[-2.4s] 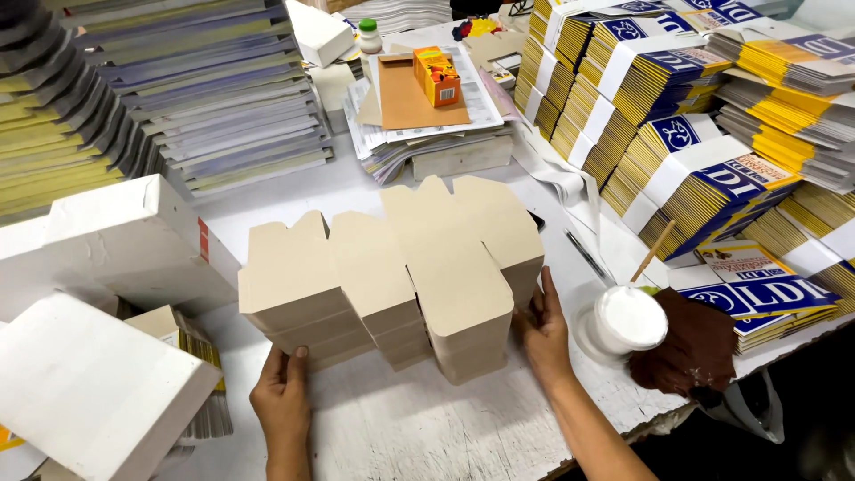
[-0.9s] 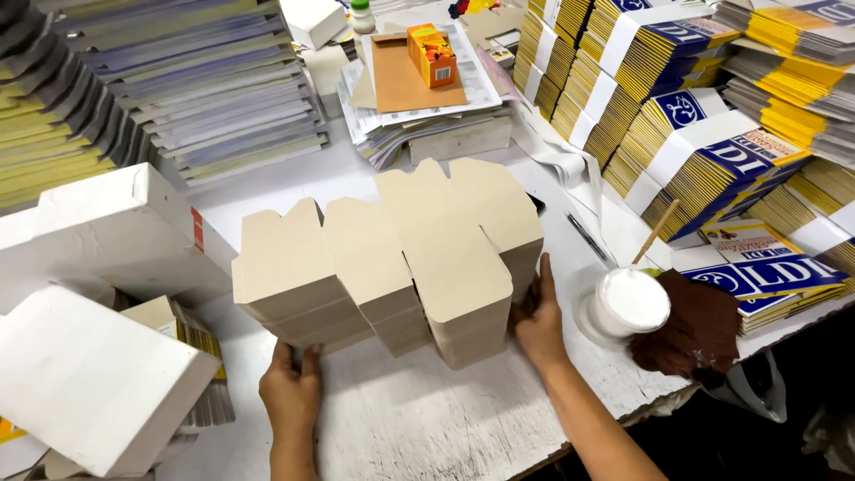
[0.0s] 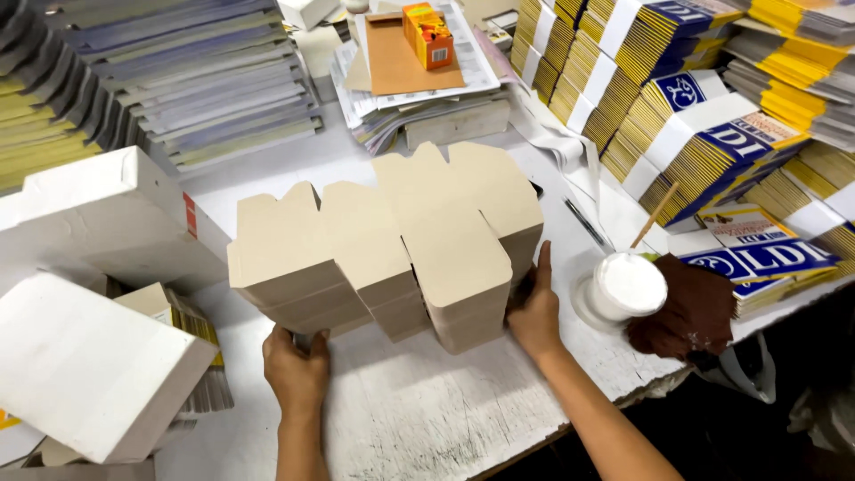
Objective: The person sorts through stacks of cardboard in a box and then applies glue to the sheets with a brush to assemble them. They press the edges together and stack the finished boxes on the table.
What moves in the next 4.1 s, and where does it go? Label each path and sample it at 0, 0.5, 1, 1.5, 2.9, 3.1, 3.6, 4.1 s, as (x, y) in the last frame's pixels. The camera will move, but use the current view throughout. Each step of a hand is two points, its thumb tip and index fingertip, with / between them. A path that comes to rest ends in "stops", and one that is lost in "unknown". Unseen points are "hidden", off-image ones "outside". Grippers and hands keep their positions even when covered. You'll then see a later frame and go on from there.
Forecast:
beige carton blank with yellow print: hidden hidden hidden hidden hidden hidden (412, 249) (453, 439)
left hand: (328, 335)/(302, 326) (327, 334)/(304, 325) (325, 330)/(302, 316) (325, 340)/(298, 322) (340, 323)/(300, 318) (341, 332)/(296, 318) (348, 457)/(355, 449) outside/(369, 449)
right hand: (500, 298)/(554, 245) (506, 294)/(559, 247) (522, 295)/(563, 245) (513, 293)/(560, 244) (517, 294)/(556, 243) (517, 294)/(563, 246) (504, 319)/(526, 264) outside/(519, 470)

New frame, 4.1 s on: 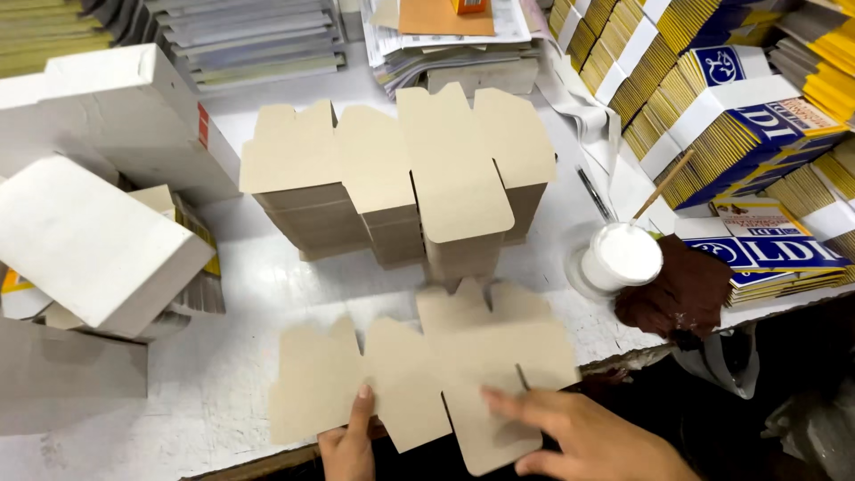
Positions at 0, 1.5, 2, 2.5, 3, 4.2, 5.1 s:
wooden glue brush: (663, 184) (663, 184) (663, 184) (686, 202) (713, 225) (689, 225) (672, 194)
beige carton blank with yellow print: (430, 370) (472, 374) (485, 365) (490, 368) stops
left hand: (365, 402)/(350, 374) (398, 384)/(405, 359) (456, 408)/(422, 332) (454, 399)/(422, 342) (454, 398)/(423, 340) (453, 400)/(422, 343) (444, 392)/(422, 344)
right hand: (523, 450)/(487, 398) (485, 395)/(475, 337) (645, 260)/(668, 227) (660, 202)/(663, 205) (697, 217)/(693, 226) (684, 211)/(680, 223) (605, 287)/(626, 253)

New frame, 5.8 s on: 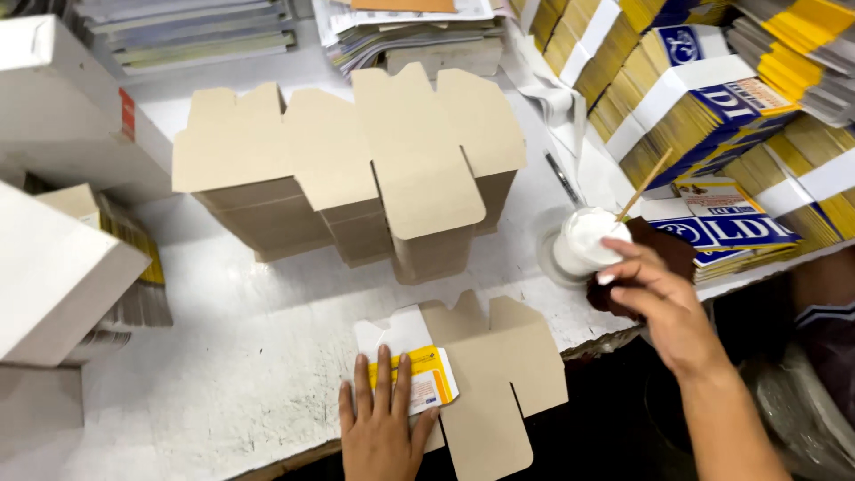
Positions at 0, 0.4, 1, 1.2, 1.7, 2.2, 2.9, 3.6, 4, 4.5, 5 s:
beige carton blank with yellow print: (464, 374) (461, 374) (460, 372) (460, 373) (461, 370) (462, 371) (462, 367) (444, 362) (440, 357) (436, 362) (436, 366)
left hand: (434, 407)/(399, 355) (435, 405)/(405, 355) (436, 403)/(406, 354) (437, 404)/(407, 355) (438, 399)/(407, 351) (438, 403)/(408, 353) (443, 406)/(410, 357) (434, 394)/(405, 346) (438, 388)/(407, 344) (469, 396)/(446, 343) (467, 399)/(443, 350)
right hand: (605, 295)/(599, 280) (463, 370)/(448, 354) (470, 382)/(455, 369) (492, 408)/(469, 392) (510, 354)/(513, 300) (474, 363)/(448, 347) (527, 375)/(514, 341) (476, 364)/(471, 307) (463, 357)/(460, 306) (482, 307)/(485, 242) (437, 256)/(434, 151)

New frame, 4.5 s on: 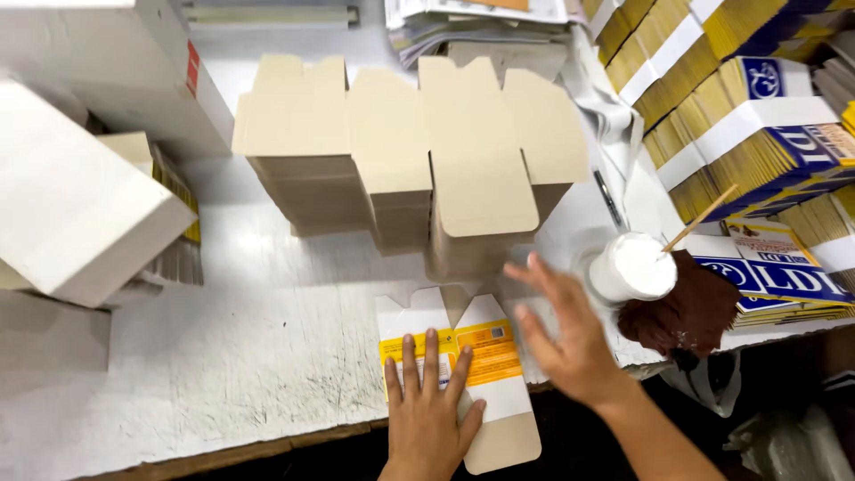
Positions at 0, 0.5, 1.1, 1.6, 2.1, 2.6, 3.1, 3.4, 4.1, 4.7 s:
beige carton blank with yellow print: (454, 365) (453, 370) (469, 432) hidden hidden hidden hidden hidden hidden hidden
beige carton blank with yellow print: hidden (421, 137) (433, 318) (445, 367) (476, 365) (477, 356) (476, 353) (477, 356) (461, 356) (452, 352)
left hand: (483, 404)/(468, 348) (479, 407)/(463, 354) (473, 405)/(454, 356) (460, 421)/(456, 374) (446, 401)/(404, 326) (443, 384)/(421, 329) (443, 380)/(421, 328) (444, 383)/(417, 330) (432, 374)/(414, 328) (470, 386)/(454, 333)
right hand: (513, 318)/(528, 253) (480, 260)/(496, 155) (580, 411)/(565, 381) (489, 383)/(495, 331) (499, 369)/(501, 317) (488, 350)/(460, 332) (527, 381)/(501, 355) (536, 336)/(541, 285) (489, 374)/(500, 308) (483, 358)/(490, 303)

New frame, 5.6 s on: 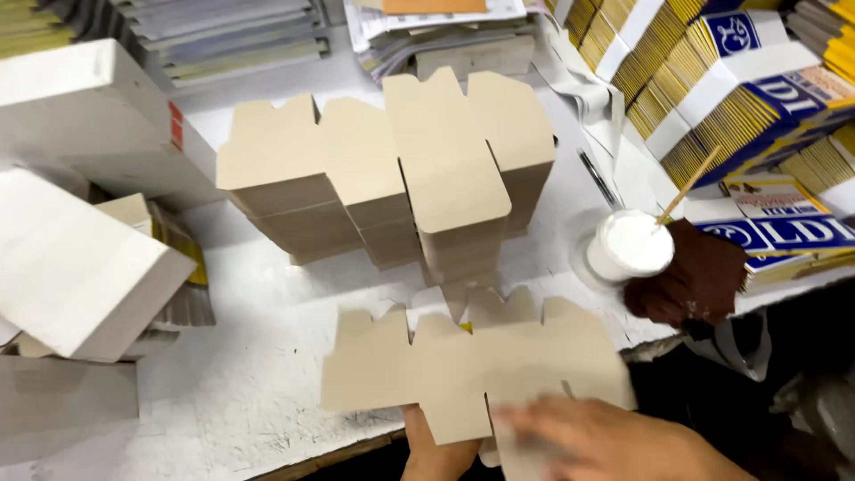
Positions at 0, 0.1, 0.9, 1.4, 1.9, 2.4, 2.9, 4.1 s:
beige carton blank with yellow print: (470, 370) (473, 371) (493, 363) (499, 357) (497, 361) (485, 362) (486, 360) (469, 356)
left hand: (486, 388)/(472, 356) (489, 387)/(473, 354) (452, 389)/(403, 325) (425, 370)/(413, 344) (415, 394)/(417, 347) (451, 391)/(422, 335) stops
right hand: (545, 470)/(496, 431) (527, 434)/(497, 382) (517, 366)/(509, 305) (627, 282)/(646, 248) (640, 285)/(651, 251) (490, 349)/(469, 330) (490, 346)/(469, 333) (491, 366)/(493, 310)

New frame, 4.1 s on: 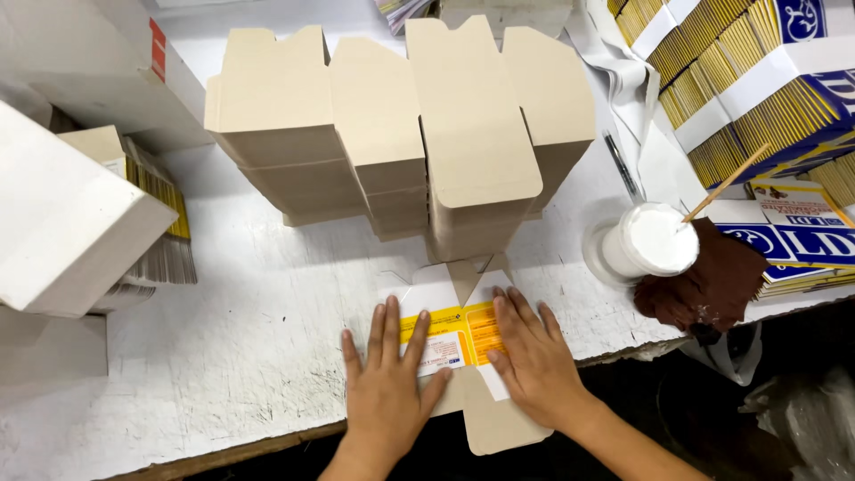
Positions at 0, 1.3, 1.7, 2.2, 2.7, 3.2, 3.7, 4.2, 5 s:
beige carton blank with yellow print: (470, 341) (429, 295) hidden hidden hidden hidden hidden hidden hidden
beige carton blank with yellow print: hidden (451, 366) (442, 355) (482, 348) (486, 345) (483, 341) (467, 340) (461, 340) (459, 340)
left hand: (451, 372)/(428, 315) (483, 389)/(463, 328) (453, 422)/(442, 369) (455, 377)/(418, 309) (452, 372)/(423, 310) (449, 367)/(420, 307) (456, 371)/(423, 312) (496, 387)/(477, 326) (496, 387)/(475, 327)
right hand: (491, 353)/(500, 295) (523, 444)/(494, 395) (500, 367)/(499, 316) (498, 344)/(472, 312) (501, 349)/(469, 329) (558, 329)/(570, 269) (495, 344)/(505, 288) (495, 341)/(512, 286) (502, 343)/(511, 286)

